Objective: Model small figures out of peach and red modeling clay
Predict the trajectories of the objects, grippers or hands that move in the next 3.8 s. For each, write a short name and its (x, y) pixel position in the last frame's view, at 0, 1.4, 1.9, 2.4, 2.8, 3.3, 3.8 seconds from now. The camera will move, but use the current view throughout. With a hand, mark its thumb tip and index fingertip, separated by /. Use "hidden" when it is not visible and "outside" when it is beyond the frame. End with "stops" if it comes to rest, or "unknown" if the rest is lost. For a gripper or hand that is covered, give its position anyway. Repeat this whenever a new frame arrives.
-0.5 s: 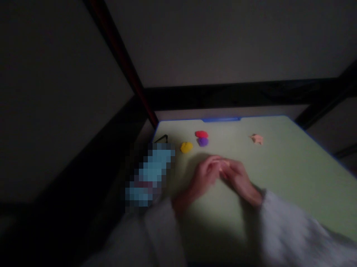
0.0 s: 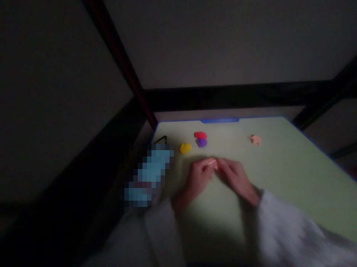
peach clay lump: (212, 163) (213, 152) stops
small peach clay roll: hidden hidden hidden hidden (216, 158) (220, 160) (224, 163)
left hand: (214, 164)/(218, 169) (215, 160)/(221, 150) unknown
right hand: (219, 160)/(220, 174) (227, 148)/(225, 158) (221, 156)/(215, 141) (219, 155)/(222, 136) (224, 157)/(222, 154) (222, 166)/(219, 155) (221, 167)/(218, 166)

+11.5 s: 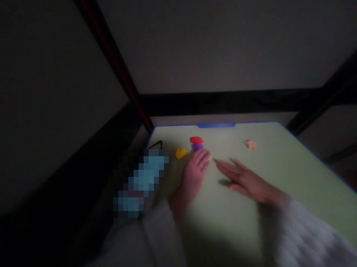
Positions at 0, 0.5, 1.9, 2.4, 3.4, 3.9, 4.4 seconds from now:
right hand: (231, 195)/(219, 172) (240, 189)/(228, 180) (223, 195)/(211, 164) (217, 208)/(202, 178) (210, 204)/(203, 170) (211, 209)/(203, 172) (210, 211)/(203, 172)

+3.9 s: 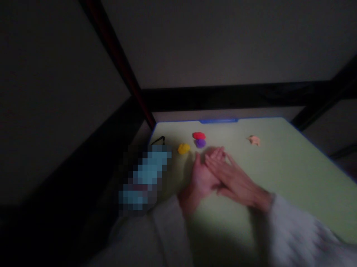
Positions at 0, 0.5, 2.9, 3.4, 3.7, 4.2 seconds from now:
small peach clay roll: hidden (213, 167) hidden (222, 169) (221, 173) (222, 173)
right hand: (214, 202)/(206, 166) (213, 205)/(205, 166) (232, 152)/(231, 137) (223, 183)/(216, 169) (225, 184)/(215, 170) (225, 181)/(220, 174)

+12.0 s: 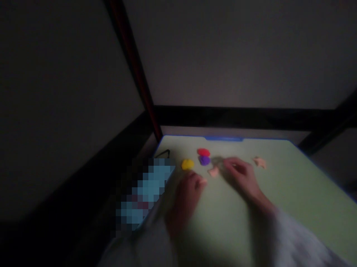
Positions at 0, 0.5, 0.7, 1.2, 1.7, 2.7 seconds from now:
red clay piece: (204, 152) (204, 152) (203, 153) (218, 157) (224, 191) (220, 191)
left hand: (204, 182)/(203, 188) (202, 184)/(202, 182) (203, 183)/(202, 182) (207, 178)/(200, 163) (214, 183)/(216, 181) (210, 174)/(215, 178)
right hand: (224, 165)/(221, 164) (206, 147)/(206, 143) (203, 150)/(204, 148) (220, 156)/(218, 157) (219, 192)/(217, 188) (225, 193)/(221, 184)

